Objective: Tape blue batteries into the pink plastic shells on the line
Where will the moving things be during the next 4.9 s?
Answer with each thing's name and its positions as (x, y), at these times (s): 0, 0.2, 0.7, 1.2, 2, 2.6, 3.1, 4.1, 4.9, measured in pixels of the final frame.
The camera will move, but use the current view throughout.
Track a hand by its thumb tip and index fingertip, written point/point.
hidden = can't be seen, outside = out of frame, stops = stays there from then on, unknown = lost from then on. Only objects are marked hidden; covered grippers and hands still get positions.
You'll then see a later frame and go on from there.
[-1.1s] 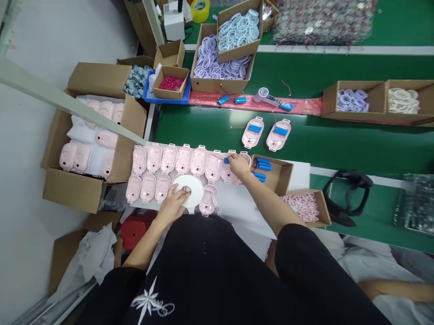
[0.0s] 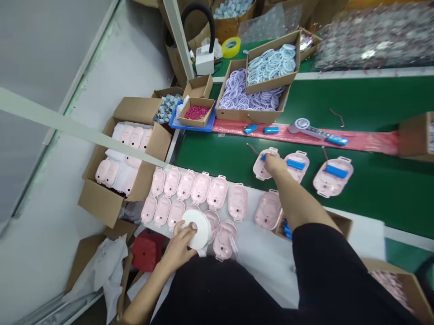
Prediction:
white tape roll: (195, 228) (192, 225) (193, 226) (186, 211) (201, 215) (198, 223) (145, 223) (154, 225) (157, 224)
pink plastic shell: (262, 172) (265, 159) (274, 171) stops
blue battery: (262, 169) (267, 157) (276, 167) stops
left hand: (190, 245)/(198, 232) (190, 243)/(196, 230) (189, 243)/(196, 231) (179, 225)/(187, 217) (196, 232)/(202, 224) (190, 236)/(198, 227) (152, 236)/(149, 227) (153, 241)/(153, 232) (156, 241)/(158, 231)

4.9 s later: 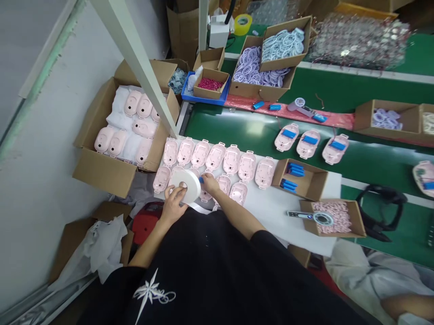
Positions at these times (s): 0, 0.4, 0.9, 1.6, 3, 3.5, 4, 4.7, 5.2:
white tape roll: (184, 185) (196, 193) (210, 190) (223, 180) (232, 175) (227, 144) (228, 167) (235, 186) (237, 180)
pink plastic shell: (265, 172) (265, 172) (265, 172) (265, 172) (307, 124) (307, 136) stops
blue battery: (201, 180) (221, 180) (231, 185) (269, 165) hidden (309, 133) stops
blue battery: hidden hidden hidden hidden hidden hidden (307, 170) (284, 183) (277, 171)
left hand: (185, 201)/(187, 190) (187, 204)/(198, 196) (199, 201)/(214, 195) (218, 196)/(226, 184) (236, 189)/(230, 178) (237, 155)/(226, 139) (229, 181)/(226, 168) (216, 195)/(238, 190) (224, 194)/(240, 187)
right hand: (201, 182)/(201, 178) (219, 184)/(219, 176) (225, 191)/(226, 181) (274, 172)/(264, 165) (284, 130)/(283, 124) (266, 182)/(263, 183) (299, 173)/(298, 176) (270, 189)/(268, 178) (274, 170)/(268, 167)

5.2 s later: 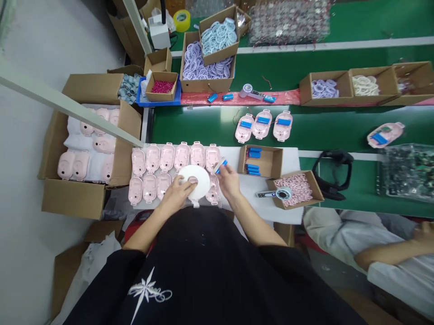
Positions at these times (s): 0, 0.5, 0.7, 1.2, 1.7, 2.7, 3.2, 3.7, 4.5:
white tape roll: (193, 181) (176, 185) (176, 184) (178, 183) (178, 167) (196, 178) (194, 185) (185, 194) (167, 197)
pink plastic shell: (212, 158) (212, 158) (212, 158) (214, 154) (232, 132) stops
blue battery: (221, 167) (212, 155) (209, 156) (211, 149) (233, 128) stops
blue battery: hidden hidden hidden hidden hidden (237, 165) (213, 181) (218, 153) (195, 156)
left hand: (183, 198)/(197, 188) (173, 200)/(179, 186) (174, 199)/(180, 185) (177, 198)/(181, 183) (182, 179)/(179, 168) (186, 190)/(199, 180) (187, 191)/(199, 185) (178, 204)/(190, 196) (163, 211)/(171, 198)
right hand: (222, 165)/(220, 163) (213, 160)/(211, 155) (211, 160)/(209, 156) (218, 154)/(212, 149) (202, 158)/(196, 161) (236, 170)/(234, 164) (211, 184)/(206, 179) (215, 151)/(215, 150) (198, 158)/(197, 159)

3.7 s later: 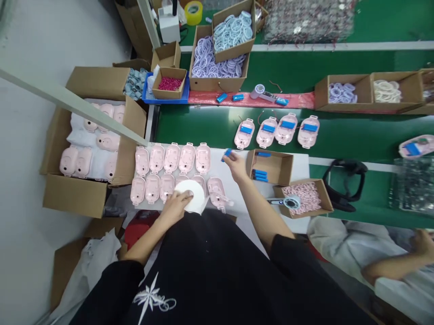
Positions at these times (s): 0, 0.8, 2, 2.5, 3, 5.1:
white tape roll: (190, 195) (171, 197) (157, 196) (154, 192) (160, 196) (188, 218)
pink plastic shell: (203, 158) (203, 158) hidden (206, 162) (206, 163) (257, 136)
blue battery: (227, 154) (194, 152) hidden (206, 164) (206, 164) (258, 132)
left hand: (182, 205)/(195, 197) (166, 210)/(175, 198) (159, 211)/(162, 198) (156, 207)/(159, 194) (163, 209)/(166, 197) (199, 229)/(191, 215)
right hand: (224, 152)/(223, 151) (204, 157)/(203, 158) unknown

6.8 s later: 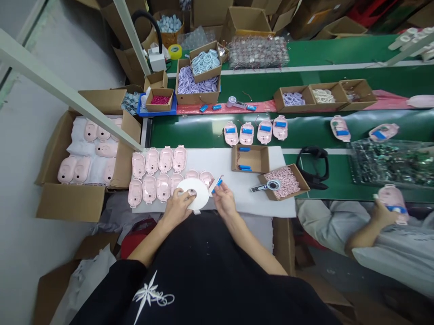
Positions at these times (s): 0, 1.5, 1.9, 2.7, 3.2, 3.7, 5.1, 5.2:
white tape roll: (192, 193) (152, 189) (172, 186) (179, 158) (179, 174) (184, 181) (182, 192) (183, 192)
pink plastic shell: (207, 181) (198, 185) (213, 163) (234, 132) stops
blue battery: (217, 185) (194, 176) (211, 157) (235, 129) stops
blue battery: hidden hidden hidden (255, 138) (255, 138) (248, 151) (192, 182) (195, 184)
left hand: (187, 208)/(196, 197) (161, 198)/(161, 191) (182, 191)/(177, 185) (186, 170)/(184, 160) (188, 181)/(182, 172) (190, 188)/(190, 179) (172, 204)/(186, 193) (175, 206)/(186, 194)
right hand: (216, 184)/(215, 178) (200, 180)/(195, 178) unknown

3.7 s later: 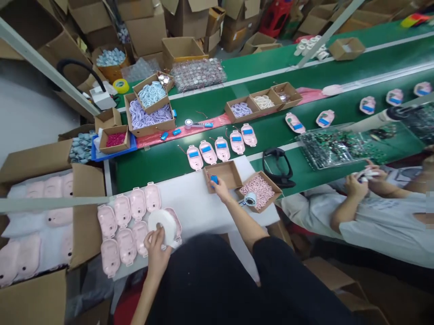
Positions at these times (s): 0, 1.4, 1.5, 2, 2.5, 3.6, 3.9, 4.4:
white tape roll: (162, 227) (162, 242) (164, 242) (189, 210) (193, 211) stops
blue battery: (214, 180) (158, 255) (163, 255) (225, 267) outside (193, 280) (163, 249) (168, 222)
left hand: (167, 240)/(165, 227) (150, 270)/(162, 251) (154, 271)/(164, 252) (185, 238)/(189, 224) (230, 269)/(229, 255) (167, 259)/(167, 253) (171, 248)/(172, 238) (173, 237)/(179, 230)
right hand: (210, 179)/(209, 179) (163, 250)/(164, 235) (168, 245)/(168, 234) (226, 252)/(222, 238) (252, 297)/(237, 275) (191, 261)/(189, 252) (168, 240)/(167, 235) (174, 222)/(170, 215)

